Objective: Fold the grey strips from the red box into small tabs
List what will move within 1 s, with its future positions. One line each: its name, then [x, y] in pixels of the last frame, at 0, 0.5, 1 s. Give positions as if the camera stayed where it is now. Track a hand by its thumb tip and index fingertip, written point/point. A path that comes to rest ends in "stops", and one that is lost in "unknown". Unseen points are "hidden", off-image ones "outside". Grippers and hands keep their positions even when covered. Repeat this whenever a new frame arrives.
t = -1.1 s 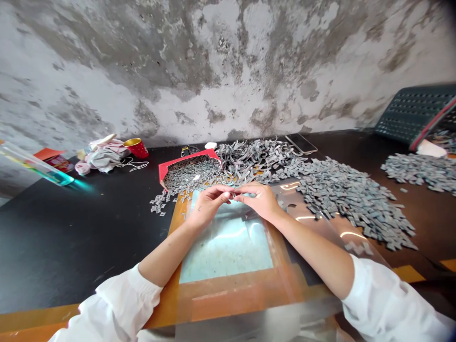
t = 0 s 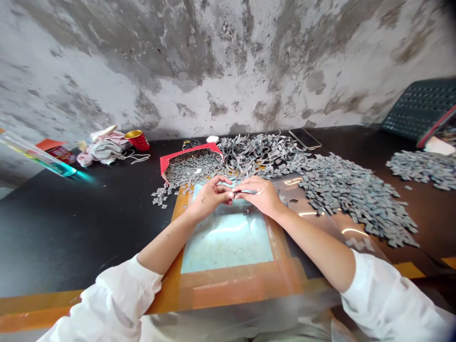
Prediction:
left hand: [236, 193]/[231, 185] [230, 197]/[226, 192] [229, 196]/[224, 193]

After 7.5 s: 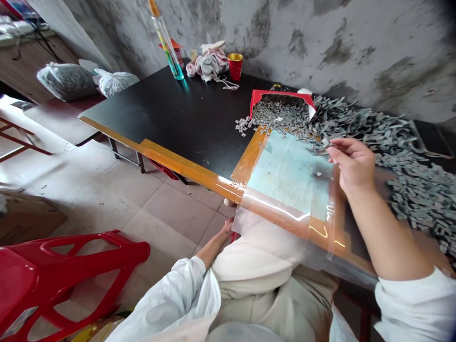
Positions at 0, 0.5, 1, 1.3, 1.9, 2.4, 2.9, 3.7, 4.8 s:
grey fabric strip: [327, 143] [323, 141] [332, 140] [331, 139] [321, 146] [316, 150] [323, 146] stops
right hand: [328, 150]/[332, 142] [325, 148]/[324, 140] [330, 148]/[333, 134] [329, 147]/[331, 135] [328, 147]/[322, 144] [321, 151]/[314, 146] [327, 146]/[320, 143] [324, 148]/[319, 147] [324, 147]/[323, 139]

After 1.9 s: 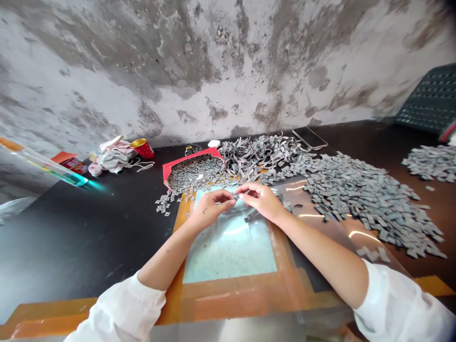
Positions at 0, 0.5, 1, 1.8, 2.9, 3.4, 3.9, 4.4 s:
right hand: [240, 196]/[236, 195] [237, 202]/[231, 200] [237, 198]/[234, 193] [237, 199]/[235, 198] [239, 197]/[234, 190] [237, 197]/[236, 196] [239, 200]/[238, 202] [243, 200]/[244, 200]

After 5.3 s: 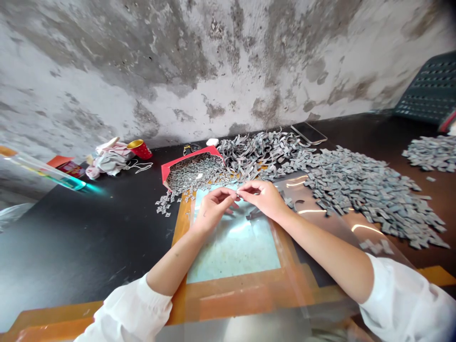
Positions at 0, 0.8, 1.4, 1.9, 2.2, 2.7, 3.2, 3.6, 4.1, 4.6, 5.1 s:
grey fabric strip: [254, 216] [254, 216] [251, 214] [247, 202] [243, 195] [237, 190] [235, 194] [238, 190] [239, 193] [237, 196] [236, 196]
left hand: [235, 195]/[235, 196] [224, 190]/[224, 185] [226, 188]/[227, 184] [221, 186]/[221, 185] [222, 185]/[222, 182] [234, 193]/[232, 188] [235, 194]/[232, 190] [235, 197]/[234, 192] [239, 199]/[235, 196] [239, 201]/[236, 198] [240, 197]/[235, 198]
right hand: [239, 193]/[237, 194] [264, 180]/[259, 180] [248, 228]/[242, 219] [242, 207]/[242, 204] [237, 196]/[242, 196] [242, 191]/[239, 185] [239, 194]/[238, 190] [237, 193]/[238, 185] [240, 195]/[237, 190] stops

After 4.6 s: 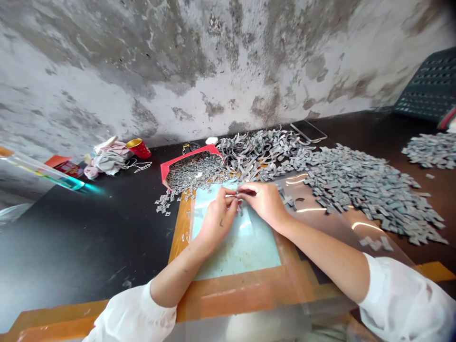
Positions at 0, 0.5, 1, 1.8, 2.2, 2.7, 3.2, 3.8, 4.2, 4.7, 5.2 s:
left hand: [239, 199]/[236, 196] [240, 196]/[235, 196] [237, 195]/[234, 197] [232, 194]/[230, 199] [236, 199]/[229, 195] [234, 201]/[220, 193] [235, 201]/[232, 188] [236, 201]/[237, 194] [237, 199]/[235, 191] [236, 197]/[224, 187] [231, 194]/[231, 193]
right hand: [240, 195]/[235, 193] [239, 193]/[236, 190] [238, 195]/[233, 192] [235, 201]/[233, 195] [236, 201]/[234, 196] [235, 204]/[232, 199] [237, 198]/[233, 191] [243, 196]/[241, 184] [238, 194]/[238, 194] [236, 200]/[231, 194] [237, 197]/[233, 191]

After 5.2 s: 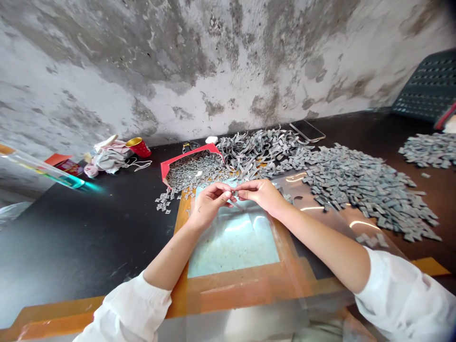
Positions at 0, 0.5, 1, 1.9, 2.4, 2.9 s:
right hand: [237, 194]/[233, 189] [236, 194]/[233, 190] [235, 195]/[232, 191] [238, 193]/[241, 178] [240, 193]/[244, 184] [239, 192]/[236, 187]

